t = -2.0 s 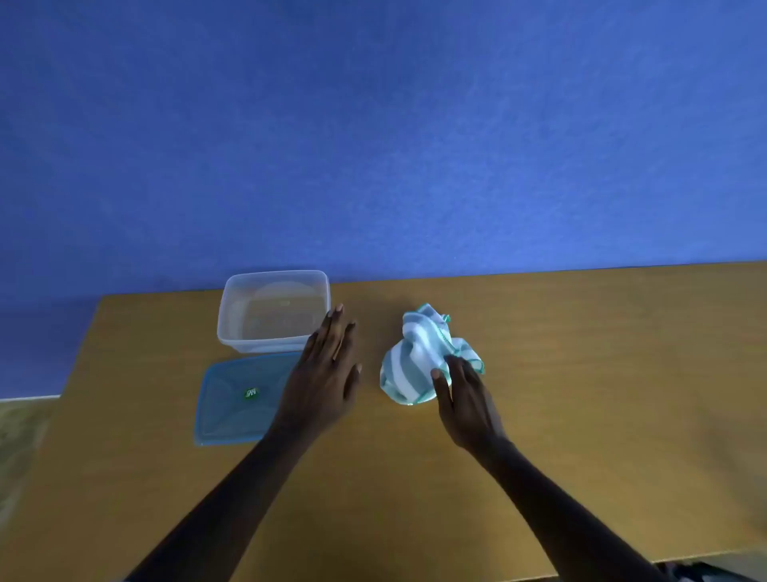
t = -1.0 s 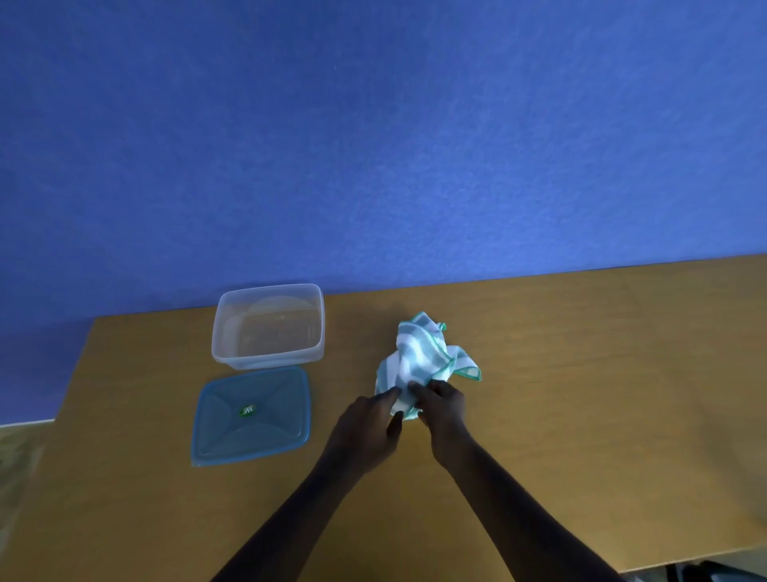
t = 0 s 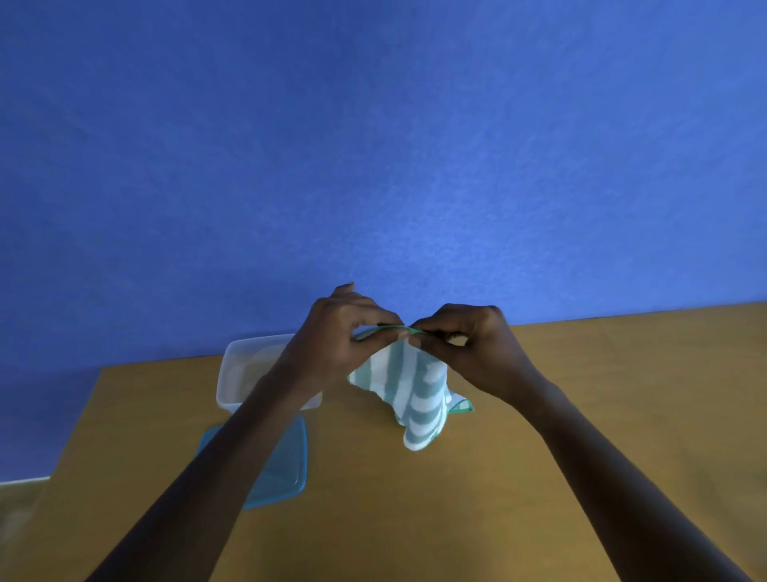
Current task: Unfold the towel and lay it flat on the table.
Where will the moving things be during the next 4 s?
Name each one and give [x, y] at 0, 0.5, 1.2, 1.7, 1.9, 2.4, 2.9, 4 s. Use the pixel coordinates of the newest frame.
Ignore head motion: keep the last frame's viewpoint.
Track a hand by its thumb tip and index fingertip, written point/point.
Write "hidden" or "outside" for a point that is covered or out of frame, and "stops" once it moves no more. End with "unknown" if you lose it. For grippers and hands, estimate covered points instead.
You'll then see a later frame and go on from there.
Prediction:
green and white striped towel: [411, 382] [399, 364] [399, 366] [437, 381] [434, 359] [443, 275] [435, 306] [421, 427]
left hand: [403, 328]/[400, 327] [372, 280]/[369, 277] [323, 288]/[308, 284] [315, 294]/[313, 280] [310, 264]/[309, 254] [316, 174]/[315, 181] [311, 265]/[316, 268] [341, 400]/[353, 391]
right hand: [418, 340]/[411, 331] [458, 306]/[456, 302] [545, 286]/[547, 279] [586, 269]/[587, 277] [587, 251]/[582, 255] [608, 170]/[604, 174] [577, 245]/[573, 246] [490, 377]/[488, 373]

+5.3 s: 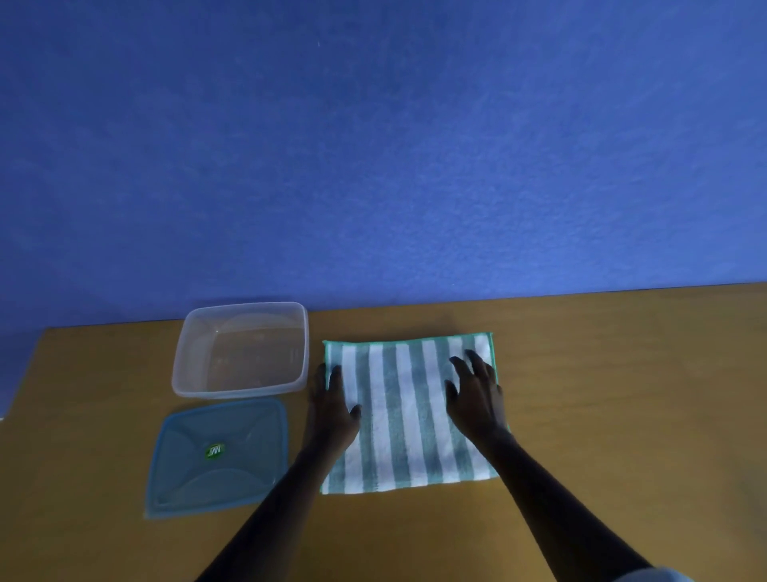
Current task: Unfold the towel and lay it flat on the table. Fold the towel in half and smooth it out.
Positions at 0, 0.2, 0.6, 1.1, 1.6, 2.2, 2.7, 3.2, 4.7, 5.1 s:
green and white striped towel: [410, 414] [410, 411] [410, 411] [411, 412] [405, 421] [413, 423] [412, 427] stops
left hand: [358, 402]/[334, 364] [359, 409]/[332, 367] [382, 435]/[361, 392] [387, 457]/[368, 430] [409, 477]/[400, 454] [365, 463]/[368, 422] [357, 478]/[329, 454] [359, 480]/[341, 474] [357, 516]/[345, 533] [341, 514]/[336, 518]
right hand: [450, 384]/[454, 360] [444, 395]/[453, 367] [416, 420]/[426, 383] [423, 433]/[426, 391] [410, 427]/[410, 390] [446, 470]/[437, 420] [468, 466]/[474, 445] [480, 482]/[480, 463] [480, 499]/[474, 477] [483, 507]/[472, 485]

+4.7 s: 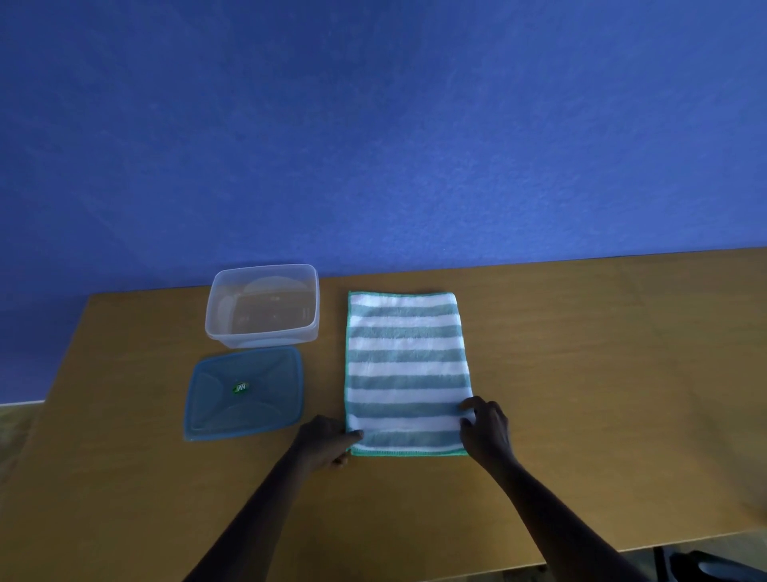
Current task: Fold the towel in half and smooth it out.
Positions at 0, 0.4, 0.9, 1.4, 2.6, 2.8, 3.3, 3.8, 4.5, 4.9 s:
green and white striped towel: [406, 372] [405, 369] [404, 355] [405, 365] [401, 370] [400, 373] [401, 374] [401, 358] stops
left hand: [363, 433]/[353, 448] [349, 433]/[345, 437] [344, 426]/[341, 408] [344, 431]/[341, 423] [341, 385]/[335, 394] [337, 371]/[335, 385] [355, 400]/[350, 404] [340, 351]/[335, 340] [356, 365]/[351, 331] [354, 369]/[343, 329]
right hand: [468, 422]/[463, 406] [471, 427]/[461, 411] [464, 408]/[466, 400] [471, 426]/[466, 415] [467, 400]/[468, 402] [463, 390]/[463, 393] [462, 377]/[458, 385] [455, 340]/[455, 335] [456, 335]/[454, 342] [451, 337]/[452, 344]

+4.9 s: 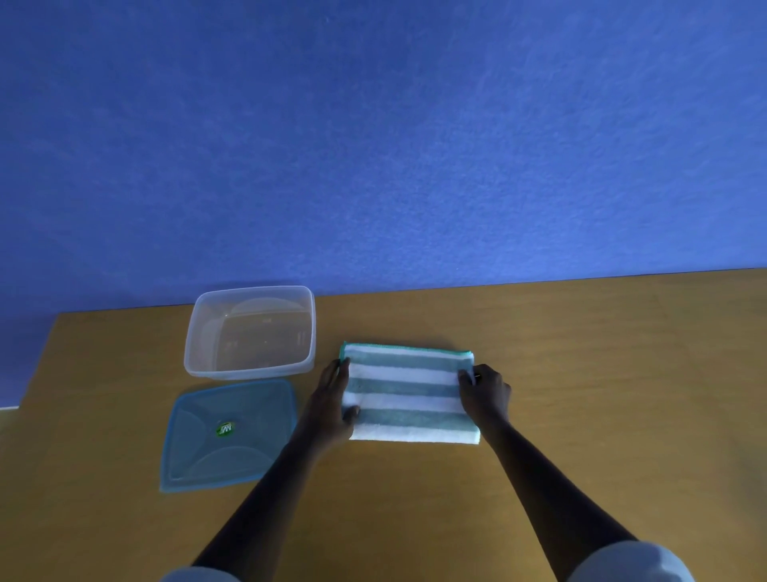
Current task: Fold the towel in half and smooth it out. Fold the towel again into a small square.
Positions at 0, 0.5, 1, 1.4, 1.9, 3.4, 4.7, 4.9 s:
green and white striped towel: [410, 394] [400, 392] [403, 397] [411, 412] [410, 415] [408, 407] [409, 396] [409, 396]
left hand: [355, 407]/[343, 360] [407, 434]/[405, 402] [400, 433]/[389, 412] [374, 430]/[367, 390] [373, 452]/[353, 435] [374, 412]/[358, 433] [368, 386]/[353, 386] [370, 389]/[361, 390]
right hand: [465, 372]/[465, 378] [433, 380]/[427, 362] [447, 406]/[444, 389] [435, 450]/[442, 445] [443, 438]/[434, 413] [441, 437]/[442, 413] [442, 389]/[456, 373] [442, 388]/[446, 367]

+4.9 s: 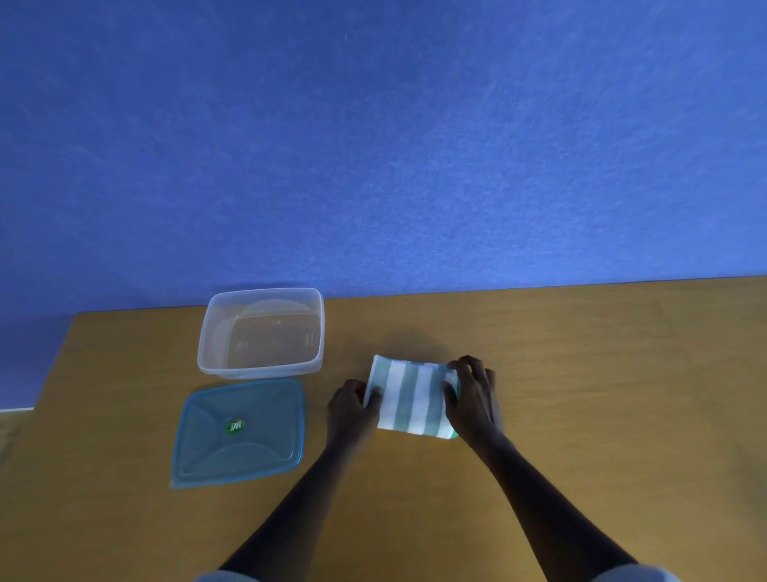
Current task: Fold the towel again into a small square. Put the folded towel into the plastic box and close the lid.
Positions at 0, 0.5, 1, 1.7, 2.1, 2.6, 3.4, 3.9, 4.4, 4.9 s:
green and white striped towel: [415, 396] [413, 394] [417, 397] [423, 400] [421, 401] [422, 406] [374, 368] [298, 337] [256, 323] [269, 335]
left hand: [377, 389]/[368, 390] [373, 388]/[366, 402] [382, 391]/[367, 393] [379, 391]/[372, 393] [388, 388]/[379, 385] [405, 385]/[393, 399] [337, 336]/[353, 335] [250, 325]/[264, 325] [214, 321]/[210, 296] [242, 349]/[249, 332]
right hand: [447, 389]/[451, 368] [444, 365]/[449, 367] [449, 376]/[462, 363] [454, 380]/[472, 368] [452, 386]/[452, 378] [449, 379]/[445, 379] [412, 328]/[382, 335] [332, 304]/[331, 311] [285, 313]/[297, 268] [290, 330]/[281, 295]

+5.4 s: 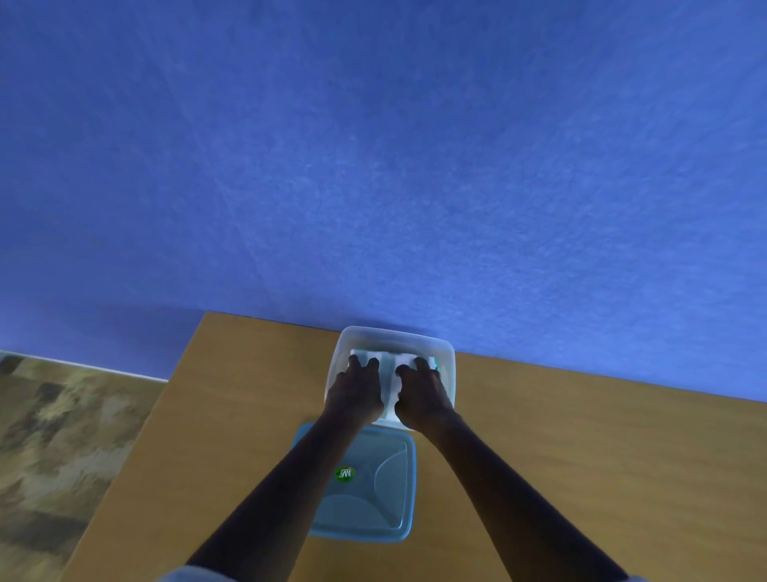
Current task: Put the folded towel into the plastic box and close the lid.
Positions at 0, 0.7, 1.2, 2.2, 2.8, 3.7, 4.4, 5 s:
blue plastic lid: [351, 479] [351, 479] [351, 479] [342, 481] [395, 378] stops
left hand: [373, 392]/[372, 365] [381, 386]/[373, 363] [330, 389]/[330, 399] [276, 448]/[279, 442] [331, 360]/[338, 355] [329, 352]/[330, 385] [332, 355]/[333, 386] [334, 354]/[339, 385]
right hand: [406, 394]/[401, 376] [417, 394]/[410, 360] [424, 412]/[416, 416] [417, 491]/[407, 481] [463, 377]/[462, 367] [452, 370]/[455, 373] [454, 372]/[446, 381] [452, 375]/[451, 381]

